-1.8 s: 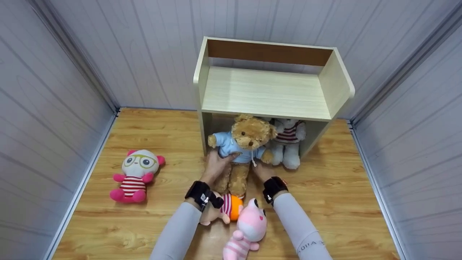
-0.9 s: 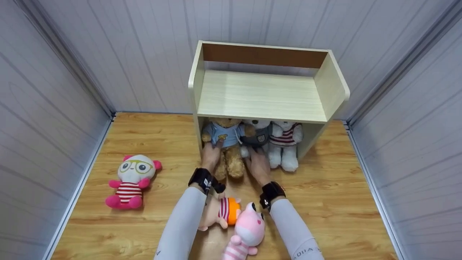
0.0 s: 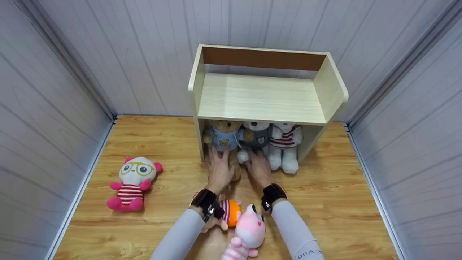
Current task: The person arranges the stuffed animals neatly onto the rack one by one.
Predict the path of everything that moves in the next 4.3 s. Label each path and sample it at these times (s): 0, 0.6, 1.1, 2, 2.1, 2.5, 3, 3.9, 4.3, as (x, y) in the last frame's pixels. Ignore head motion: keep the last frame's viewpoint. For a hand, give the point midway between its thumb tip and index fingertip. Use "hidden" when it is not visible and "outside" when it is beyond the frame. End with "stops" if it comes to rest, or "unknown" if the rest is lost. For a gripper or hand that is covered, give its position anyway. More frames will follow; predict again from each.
pink frog plush: (245, 237) (245, 237) (245, 237) (245, 237) (245, 237) (243, 236) (243, 228) (251, 192) (250, 185)
left hand: (228, 154) (230, 145) (227, 147) (214, 160) (212, 160) (210, 162) (211, 160) (240, 169) (247, 176)
right hand: (244, 154) (243, 154) (240, 156) (247, 185) (245, 194) (244, 210) (245, 202) (252, 166) (252, 158)

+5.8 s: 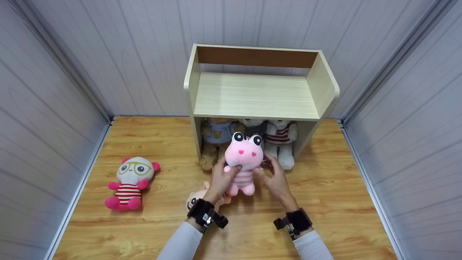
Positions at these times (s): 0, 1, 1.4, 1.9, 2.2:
pink frog plush: (243, 162) (251, 158) (264, 149) (277, 132) (287, 114)
left hand: (235, 160) (243, 155) (233, 153) (219, 152) (215, 153)
right hand: (257, 160) (254, 161) (266, 149) (283, 134) (289, 113)

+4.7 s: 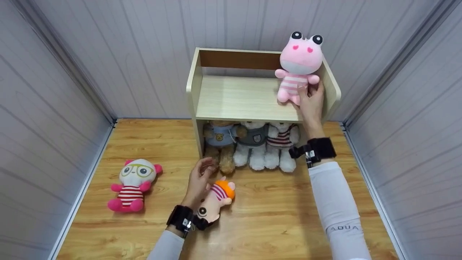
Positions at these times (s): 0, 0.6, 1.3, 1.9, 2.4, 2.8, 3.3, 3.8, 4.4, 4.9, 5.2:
boy doll with orange shorts: (214, 200) (214, 200) (214, 200) (213, 201) (213, 201) (213, 201) (215, 199) (220, 196) (227, 193) (231, 192) (237, 185)
left hand: (209, 162) (206, 161) (207, 170) (212, 179) (215, 184) (215, 186) (217, 183) (223, 179) (230, 174) (232, 173) (223, 162)
right hand: (305, 78) (314, 90) (314, 113) (304, 141) (295, 152) (293, 154) (285, 157) (260, 167) (245, 174) (246, 175) (253, 171)

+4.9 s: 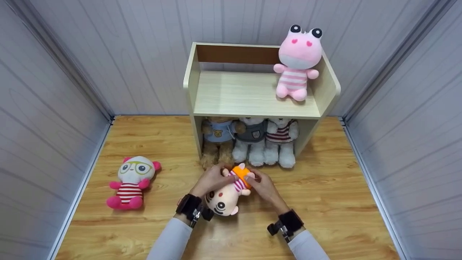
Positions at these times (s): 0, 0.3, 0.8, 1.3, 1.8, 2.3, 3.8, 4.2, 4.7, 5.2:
boy doll with orange shorts: (230, 188) (236, 181) (246, 164) (247, 156) (244, 158) (245, 157) (262, 90) (263, 71) (260, 63) (261, 63)
left hand: (231, 169) (222, 159) (214, 154) (223, 155) (225, 149) (228, 143) (212, 154) (211, 156) (210, 158) (208, 159)
right hand: (245, 171) (252, 167) (267, 161) (264, 164) (264, 162) (251, 167) (265, 108) (267, 89) (263, 81) (265, 80)

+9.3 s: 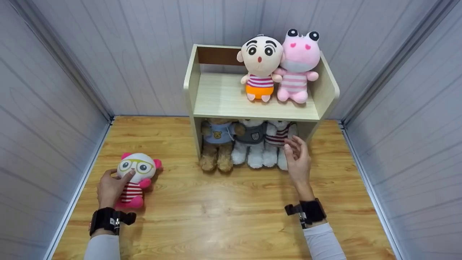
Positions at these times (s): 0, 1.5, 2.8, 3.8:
pink and white panda plush with glasses: (135, 180) (197, 164) (233, 157) (223, 83)
left hand: (122, 170) (183, 155) (218, 161) (211, 93)
right hand: (287, 140) (256, 154) (248, 150) (269, 143)

